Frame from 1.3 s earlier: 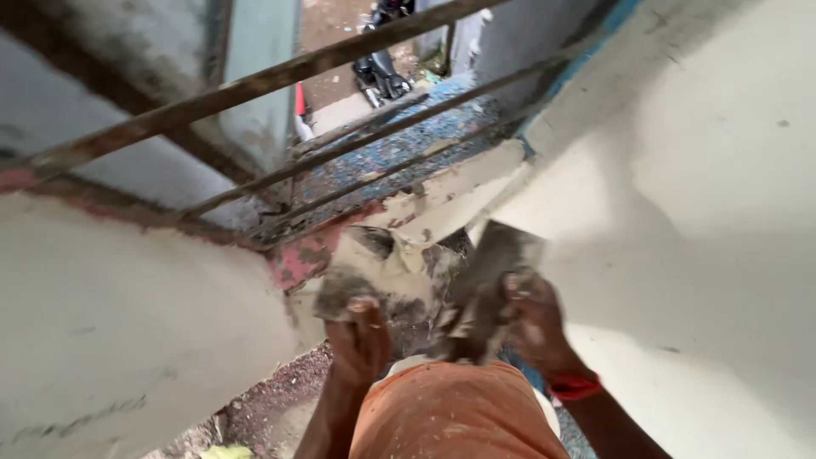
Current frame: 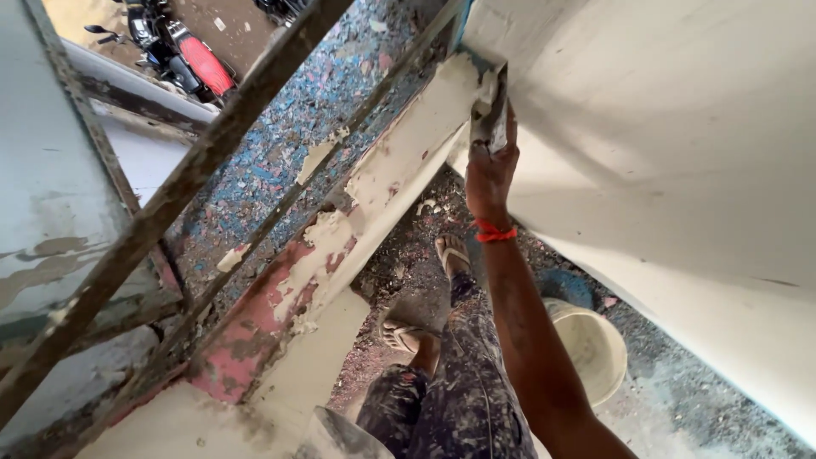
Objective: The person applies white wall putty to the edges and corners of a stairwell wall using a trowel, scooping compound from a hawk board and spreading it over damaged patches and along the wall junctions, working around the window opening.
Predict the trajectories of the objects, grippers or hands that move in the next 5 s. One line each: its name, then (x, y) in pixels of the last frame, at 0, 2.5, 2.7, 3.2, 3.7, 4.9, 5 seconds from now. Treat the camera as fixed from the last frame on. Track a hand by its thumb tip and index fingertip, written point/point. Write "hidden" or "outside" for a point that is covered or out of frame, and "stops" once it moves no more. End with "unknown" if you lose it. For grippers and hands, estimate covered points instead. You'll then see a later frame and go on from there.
large metal putty plate (hawk): hidden outside (368, 453) outside outside outside outside
small metal putty blade: (492, 108) (650, 449) outside (568, 436) (510, 181) (494, 172) (494, 167)
right hand: (477, 144)/(502, 93) (692, 453)/(641, 421) outside/(674, 458) (595, 428)/(533, 354) (535, 213)/(520, 152) (469, 189)/(453, 117) (472, 184)/(454, 108)

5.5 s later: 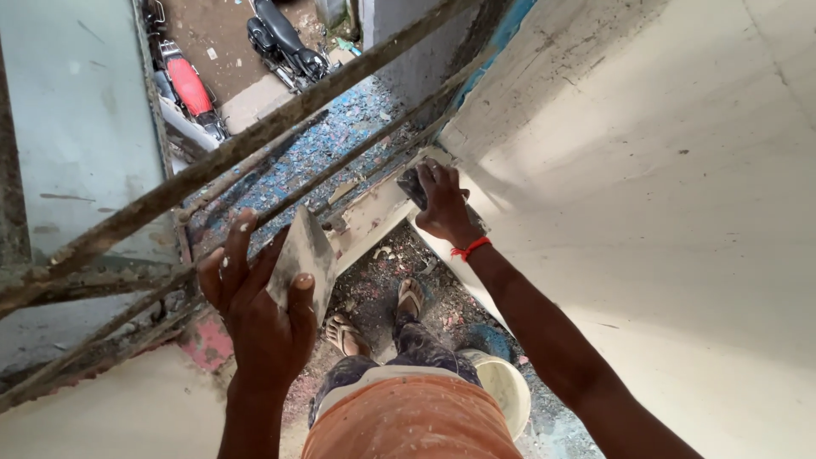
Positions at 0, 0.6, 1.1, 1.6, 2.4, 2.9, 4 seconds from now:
large metal putty plate (hawk): (307, 261) (301, 285) (342, 350) (283, 353) (225, 300) (242, 284) (270, 352)
small metal putty blade: (431, 198) (357, 255) (416, 282) (439, 264) (413, 175) (350, 240) (392, 184)
left hand: (303, 269)/(282, 229) (296, 292)/(273, 248) (265, 320)/(297, 321) (178, 348)/(199, 322) (180, 304)/(204, 314) (195, 294)/(224, 306) (216, 357)/(245, 377)
right hand: (423, 210)/(421, 163) (377, 278)/(342, 244) (436, 308)/(415, 301) (461, 274)/(439, 253) (424, 196)/(408, 158) (363, 259)/(337, 225) (400, 202)/(389, 166)

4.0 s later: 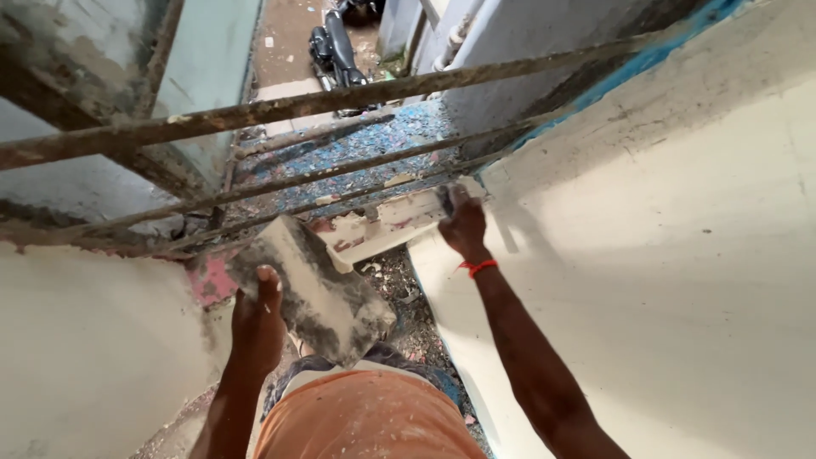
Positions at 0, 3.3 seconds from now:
large metal putty plate (hawk): (312, 291) outside
small metal putty blade: (449, 201) (302, 310)
left hand: (270, 272)/(276, 306) outside
right hand: (449, 219)/(453, 186) (290, 331)/(311, 302)

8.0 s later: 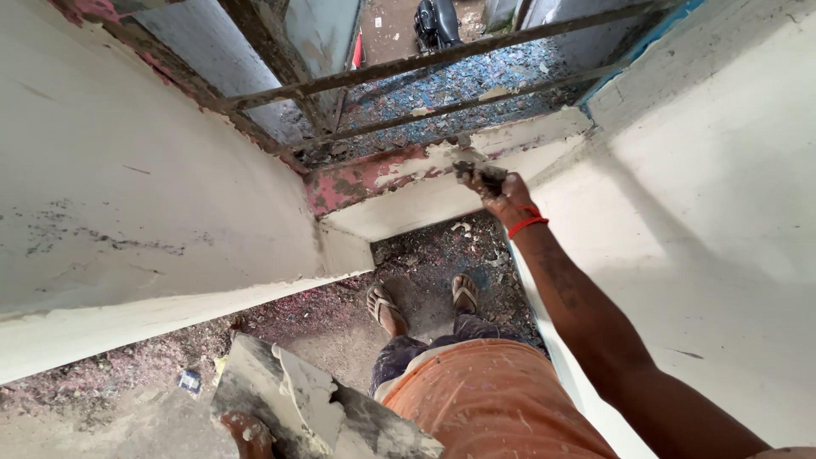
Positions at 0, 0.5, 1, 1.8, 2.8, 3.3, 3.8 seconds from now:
large metal putty plate (hawk): hidden hidden (400, 329) (372, 323) (355, 324) stops
small metal putty blade: (477, 175) (556, 168) (544, 213) (546, 246) (520, 184) (511, 177) (493, 189)
right hand: (491, 174)/(475, 170) (575, 173)/(562, 168) (580, 222)/(562, 213) (554, 282)/(554, 257) (520, 171)/(526, 167) (510, 163)/(530, 165) (487, 173)/(496, 176)

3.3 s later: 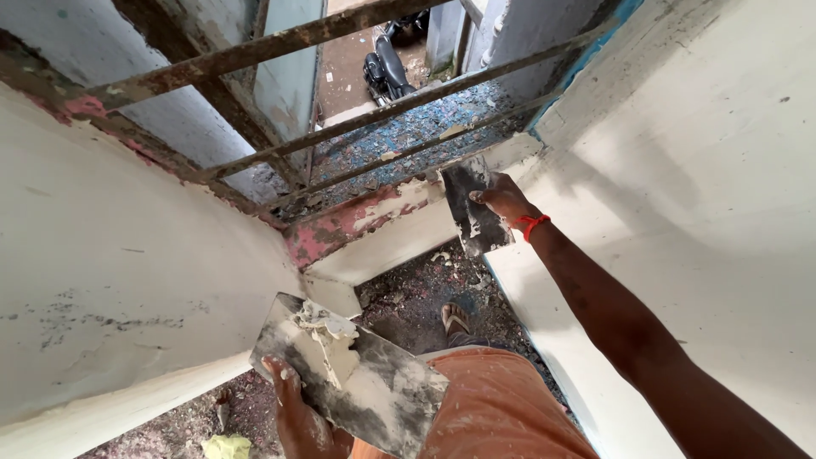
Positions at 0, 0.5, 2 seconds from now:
large metal putty plate (hawk): (355, 373) (357, 372) (382, 314)
small metal putty blade: (476, 207) (461, 221) (499, 261)
right hand: (471, 194)/(489, 194) (453, 207)/(461, 209) (517, 275)/(503, 264)

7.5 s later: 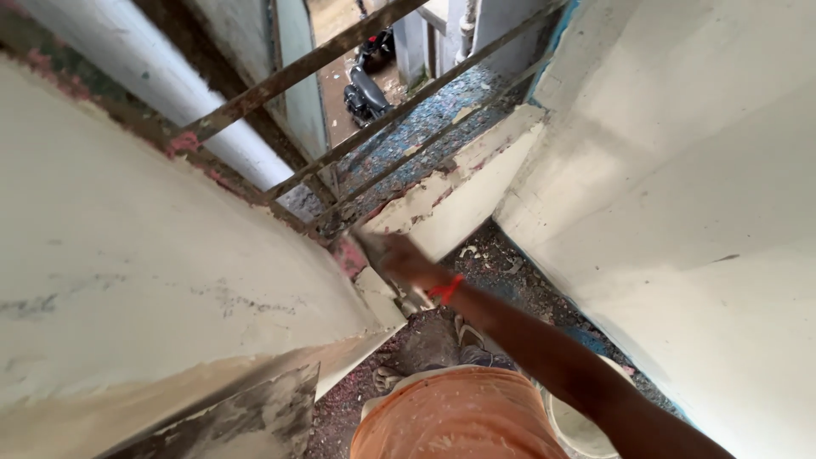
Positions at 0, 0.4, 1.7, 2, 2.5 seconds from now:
large metal putty plate (hawk): hidden (346, 432) (467, 327) (437, 352) (437, 329)
small metal putty blade: (389, 270) (445, 244) (597, 210) (578, 222) (523, 238)
right hand: (383, 265)/(365, 249) (470, 249)/(460, 237) (617, 232)/(599, 228) (615, 207)/(594, 207) (547, 241)/(545, 221)

